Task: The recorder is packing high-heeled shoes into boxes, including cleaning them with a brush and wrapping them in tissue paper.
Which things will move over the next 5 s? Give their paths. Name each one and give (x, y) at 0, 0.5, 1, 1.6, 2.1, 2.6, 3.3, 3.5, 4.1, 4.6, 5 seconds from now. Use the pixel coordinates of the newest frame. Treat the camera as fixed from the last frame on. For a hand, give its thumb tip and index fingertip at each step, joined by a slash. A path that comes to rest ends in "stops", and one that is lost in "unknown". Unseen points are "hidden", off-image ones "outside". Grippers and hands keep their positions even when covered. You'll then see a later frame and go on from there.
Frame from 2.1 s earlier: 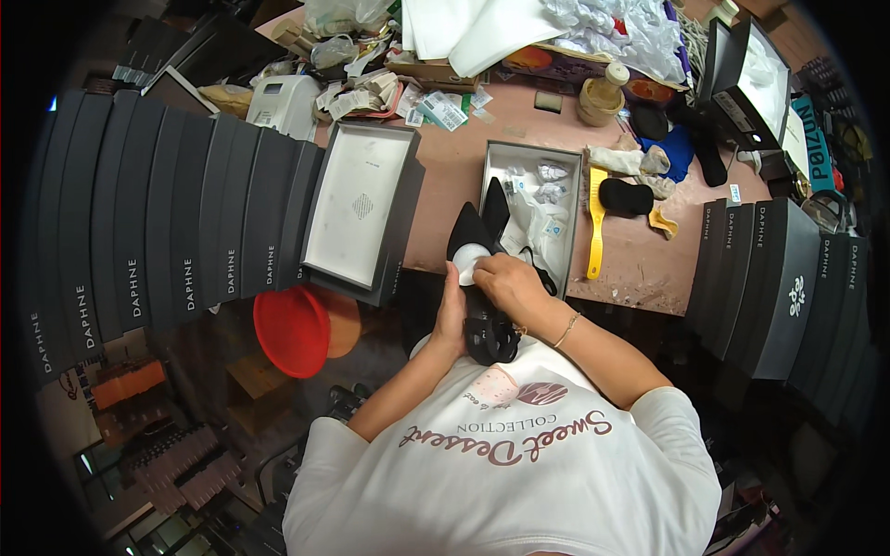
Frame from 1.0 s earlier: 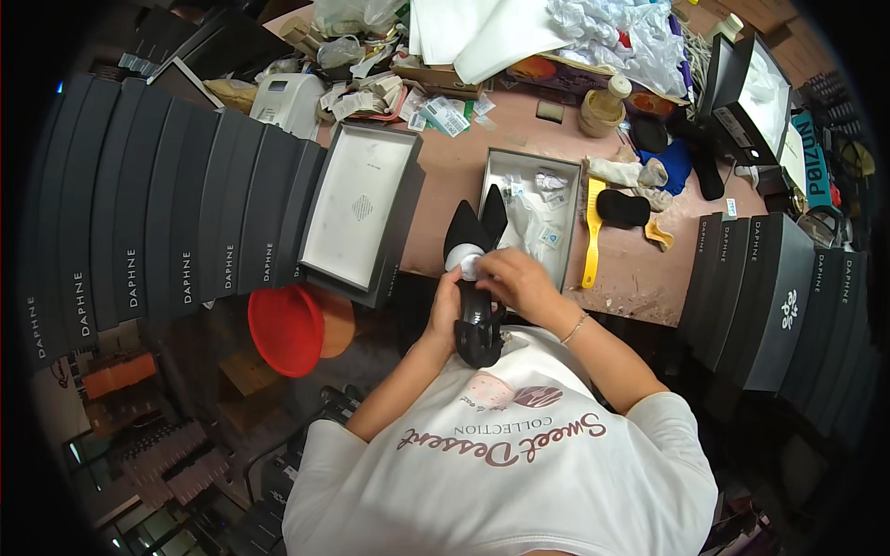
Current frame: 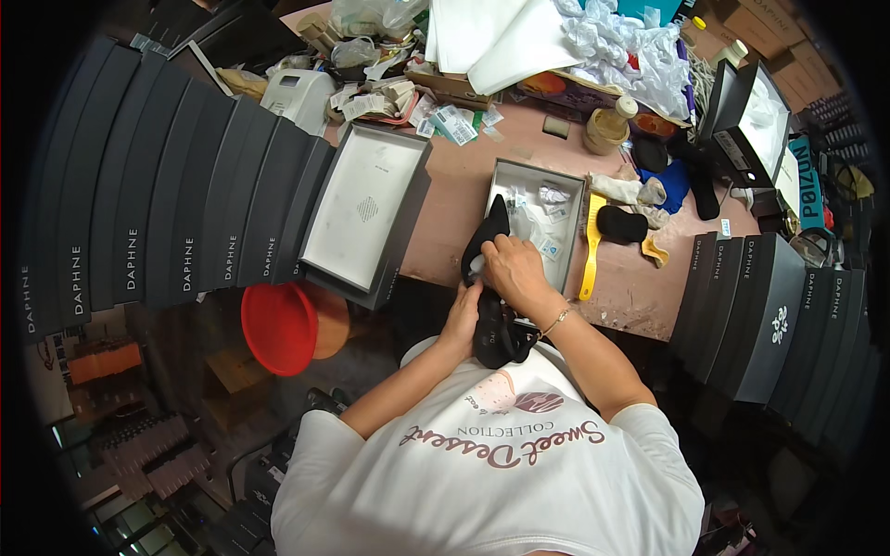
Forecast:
black high-heeled shoe: (488, 297) (486, 293) (454, 211) stops
black high-heeled shoe: (499, 208) (502, 239) (504, 261) (485, 231) (470, 253) (510, 246) (500, 259) (506, 268) (469, 282) (486, 280) (489, 284)
white toe-shaped insert: (492, 288) (492, 288) (492, 288) (493, 275) (493, 266) (538, 235) (525, 250) (502, 248) (459, 254) hidden hidden
white foam toe insert: hidden hidden hidden hidden hidden hidden hidden hidden (513, 263) (488, 268) (482, 258)
left hand: (475, 278)/(484, 273) (459, 269)/(499, 281) (432, 210)/(415, 188) (476, 220)/(490, 224) (457, 236)/(479, 244) (497, 239)/(521, 248) (472, 233)/(512, 244) (489, 249)/(513, 252) (459, 263)/(474, 275) (473, 259)/(480, 254) (467, 259)/(491, 260)
right hand: (488, 265)/(491, 259) (483, 273)/(483, 247) (510, 289)/(517, 265) (559, 242)/(561, 225) (509, 270)/(506, 262) (540, 239)/(553, 225) (538, 263)/(536, 249) (521, 264)/(518, 255) (513, 275)/(512, 257) (516, 278)/(500, 253) (499, 276)/(497, 264)

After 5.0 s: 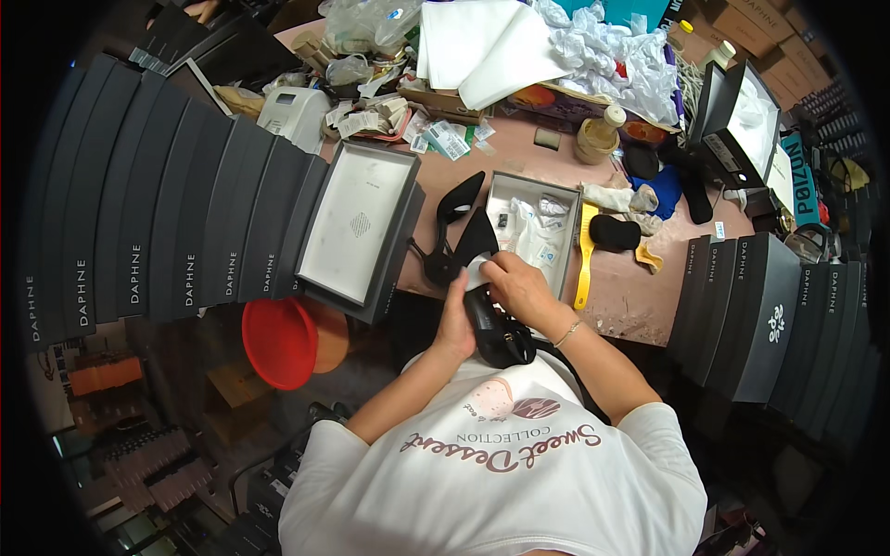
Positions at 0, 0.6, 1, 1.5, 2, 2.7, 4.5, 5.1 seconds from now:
black high-heeled shoe: (483, 296) (483, 291) (482, 291) (500, 299) (503, 281) (502, 262) (461, 260) (481, 250)
yellow brush: (585, 254) (585, 254) (585, 254) (585, 254) (590, 253) (660, 185) (500, 228) (503, 294)
white foam toe insert: (477, 271) (482, 269) (477, 259) (495, 268) (503, 253) hidden hidden hidden
crumpled tissue paper wad: (552, 207) (551, 202) (478, 275) (499, 277) (504, 267) hidden hidden hidden
left hand: (463, 273)/(486, 273) (464, 279)/(489, 289) (462, 272)/(485, 272) (482, 278)/(497, 284) (505, 279)/(501, 268) (488, 285)/(476, 241) (446, 291)/(414, 249) (467, 289)/(473, 267)
right hand: (494, 288)/(492, 276) (544, 212)/(544, 208) (492, 288)/(499, 272) (501, 287)/(504, 264) (576, 272)/(593, 234) (624, 227)/(615, 208) (493, 286)/(483, 261) (590, 254)/(579, 228)

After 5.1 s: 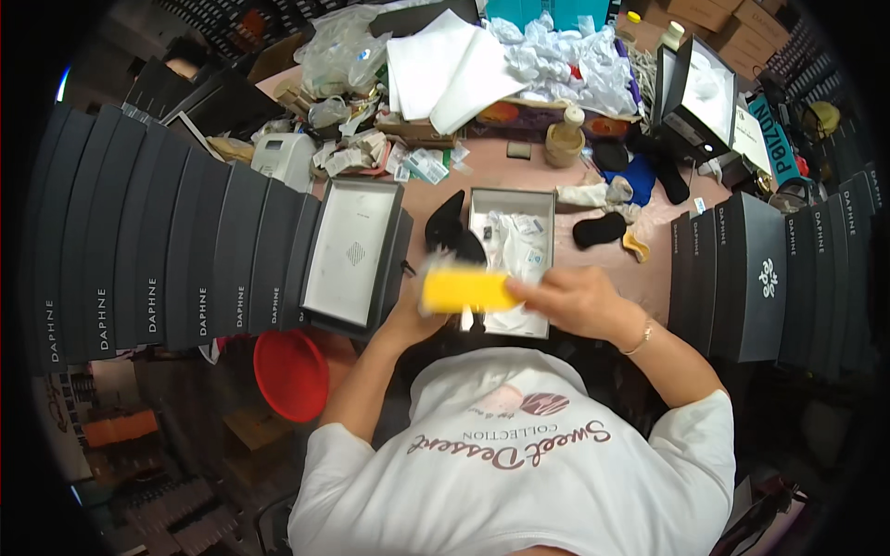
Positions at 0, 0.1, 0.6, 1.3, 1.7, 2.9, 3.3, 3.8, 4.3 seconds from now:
black high-heeled shoe: (444, 222) (444, 222) (444, 222) (444, 222) (444, 222) (444, 222) (435, 242) (459, 290) (446, 297)
black high-heeled shoe: (467, 259) (441, 272) (412, 255) (406, 254) (395, 243) (321, 244) (349, 235) stops
yellow brush: (489, 292) (561, 184) (488, 305) (497, 305) (518, 291) (533, 240) (529, 251) (496, 246) (527, 226)
left hand: (459, 296)/(462, 276) (451, 267)/(457, 256) (382, 226)/(404, 222) (380, 230)/(401, 225) (355, 225)/(372, 221) (318, 225)/(323, 231) (435, 243)/(428, 233) (477, 333)/(474, 297) (427, 322)/(430, 293)
right hand: (568, 246)/(553, 223) (563, 229)/(554, 207) (510, 326)/(499, 300) (510, 324)/(500, 297) (531, 317)/(522, 292) (547, 263)/(546, 244) (543, 281)/(546, 254) (535, 285)/(515, 254) (550, 263)/(535, 245)

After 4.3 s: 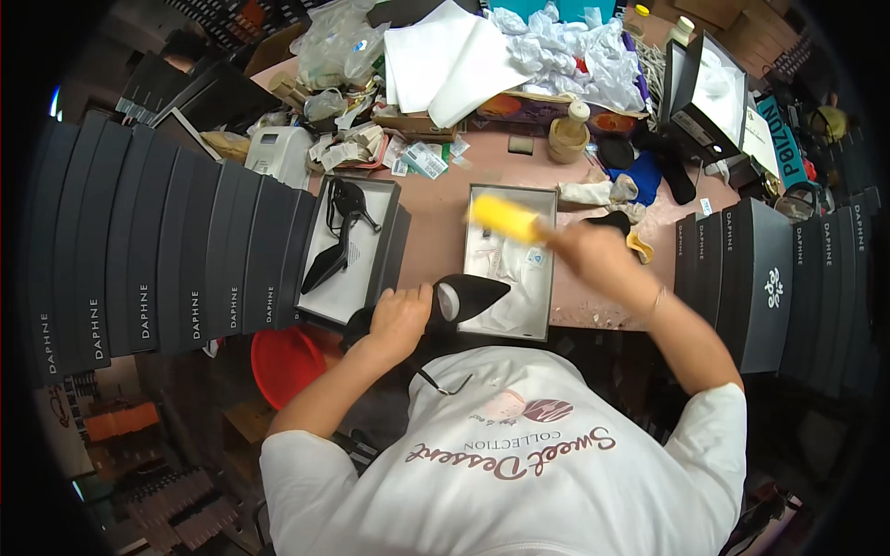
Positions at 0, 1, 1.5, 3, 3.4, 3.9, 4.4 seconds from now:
black high-heeled shoe: (438, 304) (453, 295) (452, 302) (441, 286) (390, 253) (373, 249) (335, 250)
yellow brush: (526, 227) (547, 213) (460, 249) (526, 241) (516, 285) (492, 289) (502, 289)
left hand: (422, 322)/(426, 293) (464, 329)/(465, 322) (471, 316)/(470, 307) (417, 273)/(468, 272) (350, 226)/(401, 219) (323, 237)/(374, 217) (285, 242)/(338, 240)
right hand: (549, 265)/(533, 247) (592, 230)/(581, 204) (476, 299)/(466, 262) (540, 298)/(527, 262) (540, 324)/(526, 293) (528, 323)/(518, 297) (505, 321)/(499, 291)

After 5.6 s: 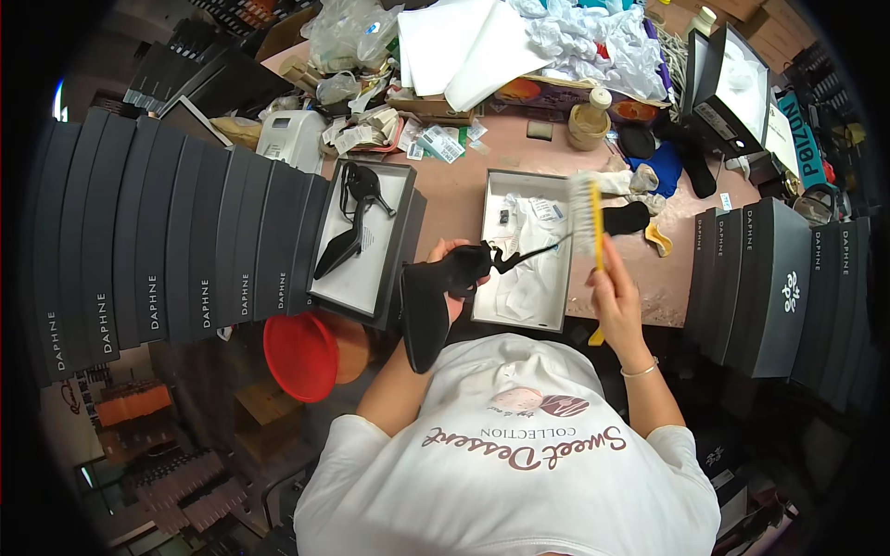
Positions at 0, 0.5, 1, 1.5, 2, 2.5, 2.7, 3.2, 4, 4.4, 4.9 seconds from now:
black high-heeled shoe: (438, 285) (383, 261) (430, 257) (482, 287) (478, 297) (456, 308) (415, 294) (430, 273) (440, 280) (449, 301) (459, 306)
yellow brush: (595, 243) (581, 270) (624, 261) stops
black cleaning sponge: (626, 218) (626, 218) (616, 222) (489, 240) (473, 245) (470, 258) (506, 303) (519, 320) (542, 253) (488, 274) (491, 277)
left hand: (441, 244)/(463, 246) (391, 219)/(421, 213) (436, 227)/(474, 227) (453, 236)/(478, 239) (463, 246)/(464, 234) (447, 244)/(457, 238) (427, 241)/(453, 239) (424, 241)/(454, 243) (434, 248)/(460, 259) (447, 259)/(464, 272) (458, 262)/(476, 278)
right hand: (591, 279)/(598, 242) (595, 302)/(593, 272) (629, 223)/(623, 203) (490, 281)/(480, 261) (472, 278)/(469, 262) (472, 286)/(465, 275) (522, 306)/(504, 294) (504, 309)/(491, 301) (547, 264)/(544, 241) (482, 298)/(489, 255) (485, 300)/(481, 273)

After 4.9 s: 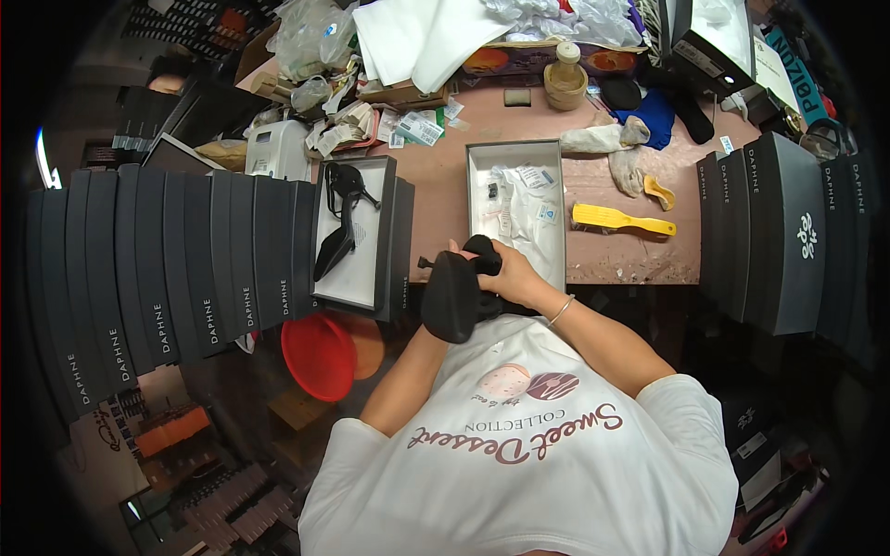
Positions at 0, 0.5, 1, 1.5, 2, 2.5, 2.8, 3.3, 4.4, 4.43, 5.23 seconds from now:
black high-heeled shoe: (453, 289) (450, 292) (436, 269) (418, 288) (461, 282) (422, 257) (452, 276) (429, 269) (480, 218) stops
black high-heeled shoe: (342, 222) (342, 222) (342, 222) (342, 222) (342, 222) (342, 222) (342, 222) (342, 222) (336, 225) (339, 226) (423, 218)
black cleaning sponge: (483, 256) (482, 259) (545, 231) (510, 301) (509, 274) (508, 246) (489, 255) (478, 301) (517, 231) (526, 222) hidden
left hand: (446, 246)/(467, 259) (448, 249)/(476, 262) (415, 244)/(449, 246) (414, 230)/(443, 226) (435, 220)/(436, 211) (434, 235)/(456, 229) (455, 233)/(481, 237) (427, 223)/(457, 225) (336, 224)/(341, 220) (335, 226)/(338, 221) (418, 234)/(424, 219)
right hand: (480, 280)/(473, 253) (483, 282)/(470, 256) (536, 240)/(540, 225) (485, 284)/(474, 290) (460, 276)/(467, 286) (511, 242)/(511, 236) (496, 272)/(488, 260) (496, 317)/(485, 304) (518, 234)/(513, 213) (523, 227)/(519, 207) (478, 303)/(466, 298)

